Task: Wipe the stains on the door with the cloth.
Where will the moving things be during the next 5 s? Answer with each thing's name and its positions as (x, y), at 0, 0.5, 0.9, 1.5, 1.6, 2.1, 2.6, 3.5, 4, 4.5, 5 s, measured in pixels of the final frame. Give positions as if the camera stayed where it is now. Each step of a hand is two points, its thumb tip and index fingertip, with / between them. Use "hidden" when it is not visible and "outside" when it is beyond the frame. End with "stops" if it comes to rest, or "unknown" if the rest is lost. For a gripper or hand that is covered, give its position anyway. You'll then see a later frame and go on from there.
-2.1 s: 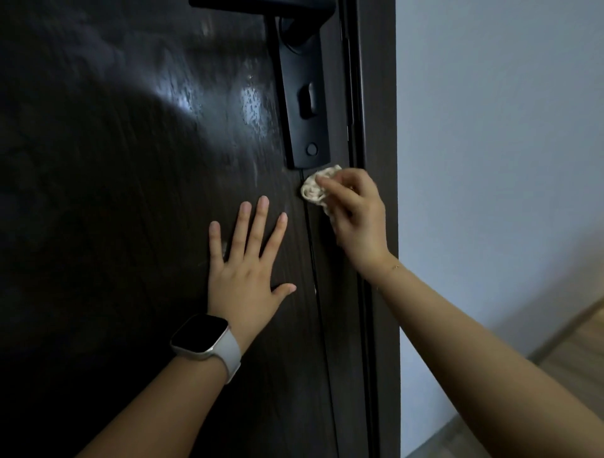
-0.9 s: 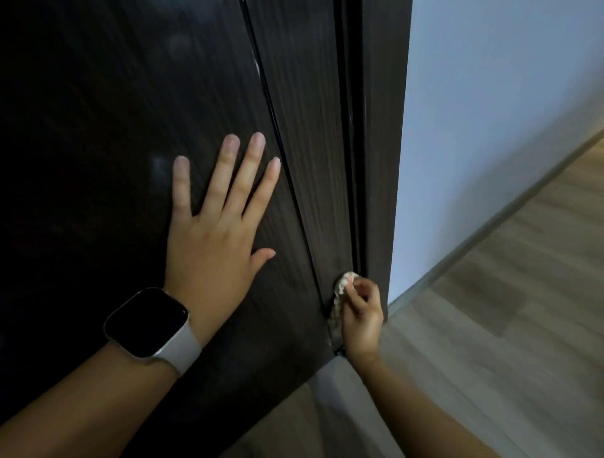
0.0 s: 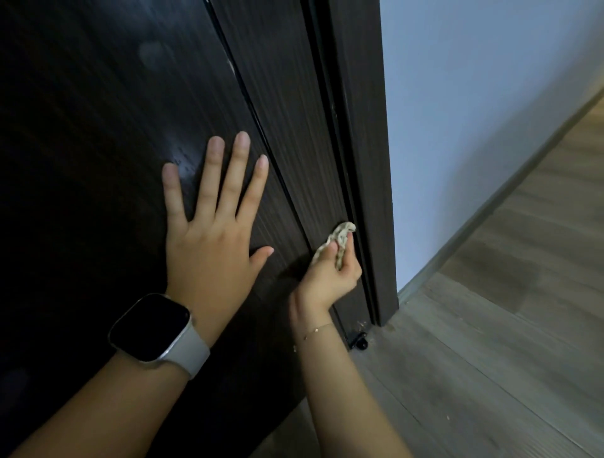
checkered cloth: (337, 240) (358, 322) (345, 295) (351, 10) outside hidden outside outside outside hidden hidden
left hand: (269, 240)/(260, 149) (269, 241)/(264, 152) (273, 238)/(262, 151) (166, 39)/outside unknown
right hand: (333, 246)/(349, 235) (360, 317)/(363, 315) (351, 291)/(352, 283) outside outside unknown

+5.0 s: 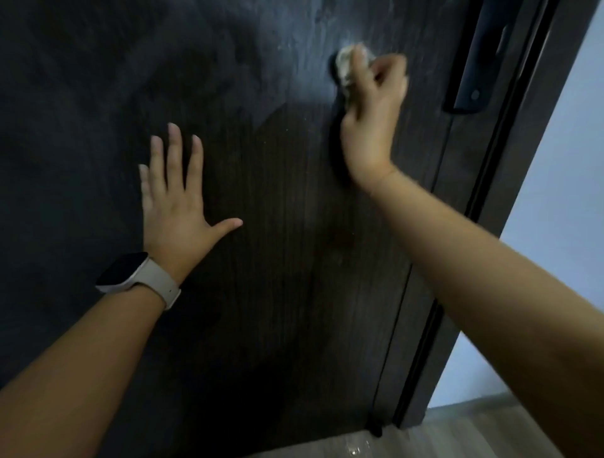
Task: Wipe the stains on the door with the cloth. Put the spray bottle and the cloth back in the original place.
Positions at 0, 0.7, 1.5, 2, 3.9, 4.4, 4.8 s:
checkered cloth: (347, 66) (251, 123) (206, 240) (137, 250) outside outside outside
left hand: (240, 218)/(191, 136) (239, 221)/(195, 138) (138, 203)/(117, 143) (87, 236)/(53, 171) outside outside outside
right hand: (360, 107)/(351, 55) (278, 142)/(249, 106) (224, 238)/(198, 231) (160, 253)/(123, 239) outside/(76, 457) outside outside/(93, 448)

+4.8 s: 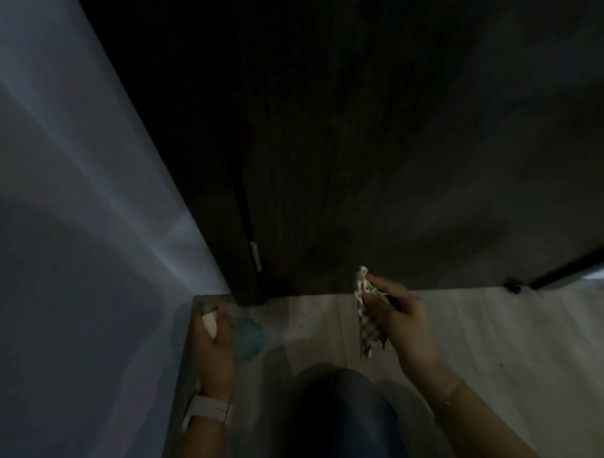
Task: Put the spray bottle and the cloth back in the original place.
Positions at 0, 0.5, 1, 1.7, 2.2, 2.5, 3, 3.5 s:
checkered cloth: (368, 314) (454, 317) (546, 279) hidden hidden hidden hidden hidden
teal spray bottle with white head: (243, 334) (329, 356) (399, 281) hidden hidden hidden hidden hidden
left hand: (221, 307)/(210, 305) (303, 303)/(306, 297) (323, 186)/(300, 220) unknown
right hand: (364, 297)/(364, 277) (435, 296)/(422, 280) (515, 238)/(498, 207) unknown

